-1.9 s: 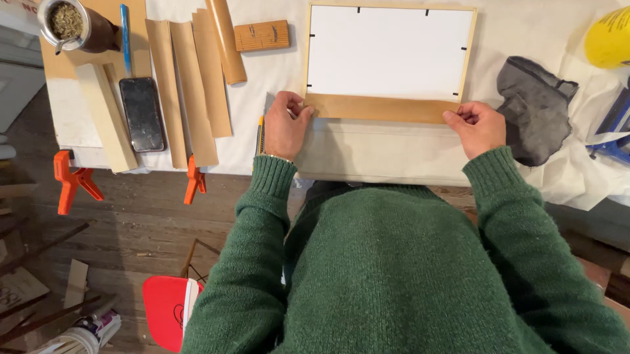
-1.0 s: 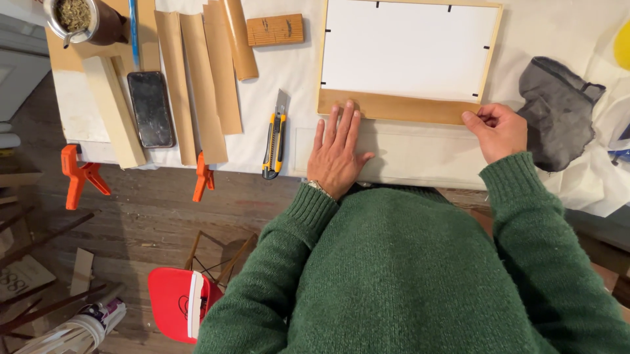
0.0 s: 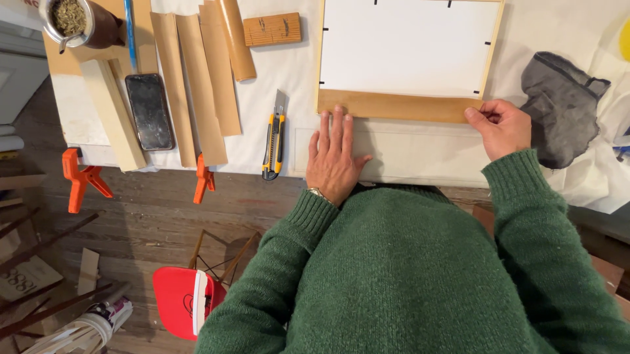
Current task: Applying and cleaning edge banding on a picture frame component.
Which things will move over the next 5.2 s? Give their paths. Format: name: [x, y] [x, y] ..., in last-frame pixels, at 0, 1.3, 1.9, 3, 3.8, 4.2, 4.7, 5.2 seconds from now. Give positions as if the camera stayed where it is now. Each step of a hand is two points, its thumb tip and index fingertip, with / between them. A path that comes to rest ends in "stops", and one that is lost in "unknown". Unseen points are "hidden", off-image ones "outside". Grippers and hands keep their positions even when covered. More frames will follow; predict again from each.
brown paper tape strip: [399, 107] [401, 107] [404, 102] [405, 103] [403, 103] [404, 102] [408, 98] [403, 101]
left hand: [370, 157]/[345, 114] [360, 153]/[336, 112] [413, 160]/[404, 114] [370, 141]/[344, 103] [406, 153]/[396, 111] [407, 155]/[399, 111] [440, 170]/[444, 125] [457, 174]/[449, 127]

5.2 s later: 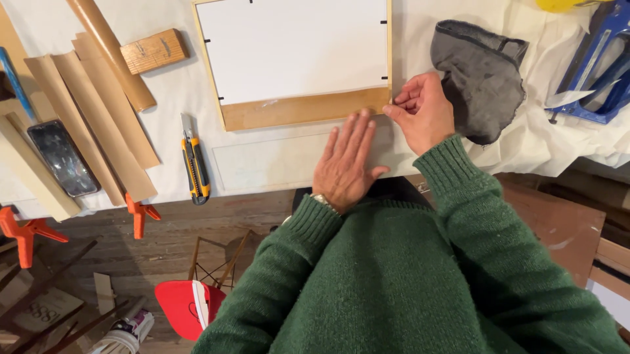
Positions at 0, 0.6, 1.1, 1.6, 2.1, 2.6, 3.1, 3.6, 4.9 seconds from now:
left hand: [389, 167]/[369, 120] [275, 153]/[233, 124] [266, 159]/[227, 130] [587, 128]/outside [526, 236]/[548, 54] [311, 226]/[314, 180] [220, 219]/[222, 182] [221, 197]/[216, 166] [227, 188]/[222, 162]
right hand: [385, 106]/[408, 90] [380, 110]/[400, 92] [422, 119]/[418, 97] outside/[624, 9] [568, 121]/[543, 34] [342, 133]/[352, 113] [289, 133]/[286, 128] [258, 136]/[252, 133] [247, 139]/[239, 135]

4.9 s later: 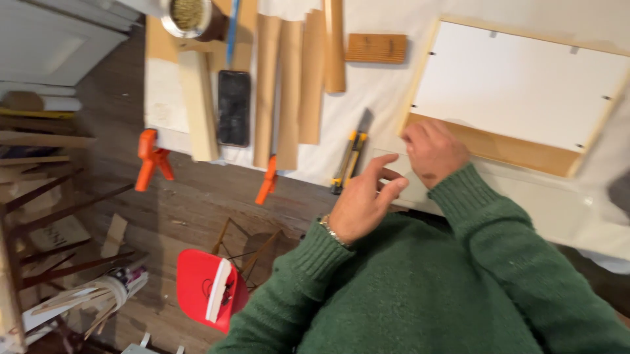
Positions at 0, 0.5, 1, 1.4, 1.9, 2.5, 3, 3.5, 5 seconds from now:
wooden picture frame with white backing: [514, 95] [514, 95] [514, 95] [514, 95] [514, 95] [514, 95] [514, 95] [514, 95] [471, 94]
brown paper tape strip: [492, 148] [492, 148] [492, 148] [492, 148] [492, 148] [492, 148] [492, 148] [492, 148] [455, 144]
left hand: [402, 182]/[393, 157] [377, 132]/[370, 120] [372, 121]/[359, 128] [356, 110]/[346, 120] [350, 108]/[340, 113] [373, 111]/[364, 115] [351, 115]/[342, 120] [325, 122]/[320, 122] [519, 44]/[485, 40]
right hand: [410, 144]/[408, 138] [554, 187]/[559, 184] [521, 170]/[546, 157] [397, 174]/[436, 132] [407, 165]/[449, 126] [501, 157]/[587, 139] [398, 160]/[452, 122] [350, 156]/[367, 125] [489, 155]/[469, 181]

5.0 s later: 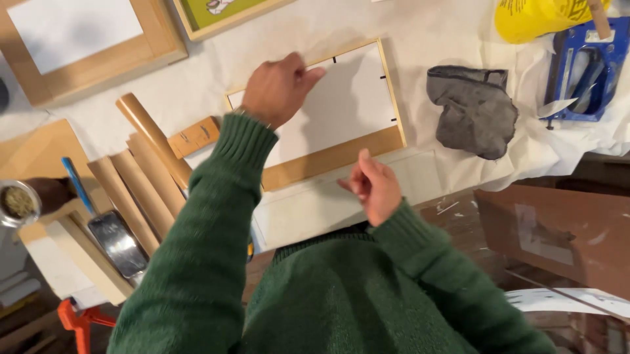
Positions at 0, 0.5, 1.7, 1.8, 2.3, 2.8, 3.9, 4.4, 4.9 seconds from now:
wooden picture frame with white backing: [320, 114] [335, 105] stops
brown paper tape strip: [333, 158] [356, 141] [320, 60] stops
brown paper tape strip: [150, 199] [150, 199] [150, 199] [150, 199] [150, 199] [150, 227] [352, 193] [355, 203] [355, 206]
yellow and black utility knife: [251, 246] [251, 246] [251, 246] [251, 246] [251, 246] [251, 246] [251, 246] [235, 225] [261, 251]
left hand: [319, 68]/[298, 75] [352, 57]/[312, 78] [339, 145]/[355, 155] [339, 164]/[353, 170] [309, 272]/[307, 263] [251, 332]/[247, 322] [275, 255]/[268, 247] [254, 240]/[234, 229] [253, 267]/[243, 242]
right hand: [361, 155]/[360, 182] [396, 130]/[371, 155] [329, 90]/[333, 109] [424, 157]/[356, 189] [262, 308]/[238, 272] [210, 273]/[191, 259] [422, 188]/[421, 188] [421, 190]/[420, 190] [422, 194]/[420, 195]

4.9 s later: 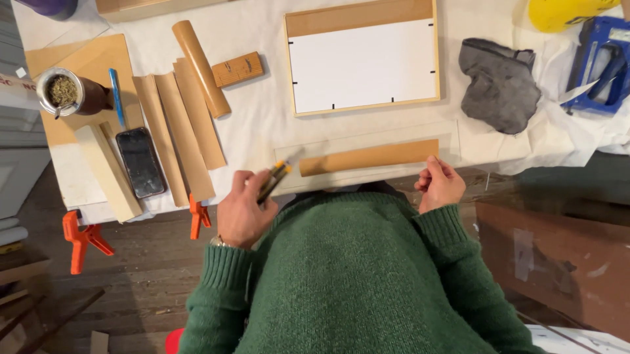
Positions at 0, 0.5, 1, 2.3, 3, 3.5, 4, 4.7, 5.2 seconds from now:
yellow and black utility knife: [277, 176] [287, 185] [284, 182] [259, 203] [299, 169] [295, 175] [292, 175] [290, 176] [280, 174]
foam brush with wooden handle: outside outside outside outside [397, 148] [473, 141] [377, 148] [484, 130] [505, 149]
left hand: [265, 195]/[259, 169] [274, 204]/[278, 180] [275, 203]/[274, 180] [255, 231]/[244, 205] [290, 194]/[286, 171] [284, 200]/[283, 177] [282, 200]/[281, 176] [280, 198]/[279, 173] [272, 197]/[272, 170]
right hand: [432, 158]/[430, 160] [450, 153]/[446, 155] [614, 10]/outside outside [395, 137]/[393, 139] [455, 136]/[461, 138] [372, 149]/[375, 144] [468, 132]/[470, 126] [500, 149]/[507, 149]

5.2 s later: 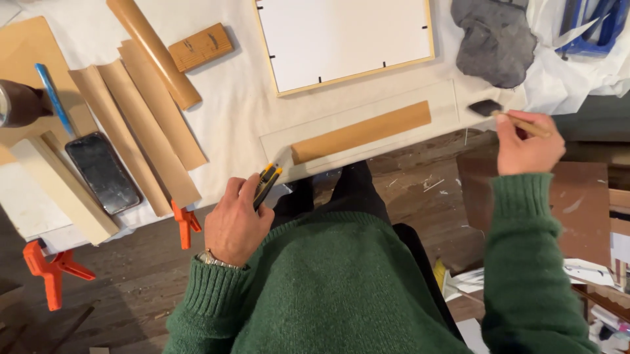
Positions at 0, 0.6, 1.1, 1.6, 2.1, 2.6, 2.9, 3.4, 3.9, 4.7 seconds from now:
yellow and black utility knife: [268, 181] [233, 170] stops
foam brush with wooden handle: [507, 117] [275, 191] [270, 185] [289, 164] [363, 117] [427, 115] [320, 159] [579, 105] outside outside
left hand: [262, 207]/[257, 176] [242, 202]/[220, 168] [241, 196]/[220, 164] [250, 203]/[239, 212] [260, 226]/[248, 236] [266, 230]/[255, 238] [282, 228]/[270, 234] [318, 211]/[308, 221] [339, 189]/[329, 203] [318, 187]/[308, 200]
right hand: [503, 119]/[510, 118] [270, 197]/[280, 194] [258, 189]/[267, 186] [279, 163]/[289, 163] [354, 135]/[357, 132] [417, 122]/[425, 123] [315, 160]/[324, 161] [581, 97]/[588, 93] outside [442, 129]/[435, 130]

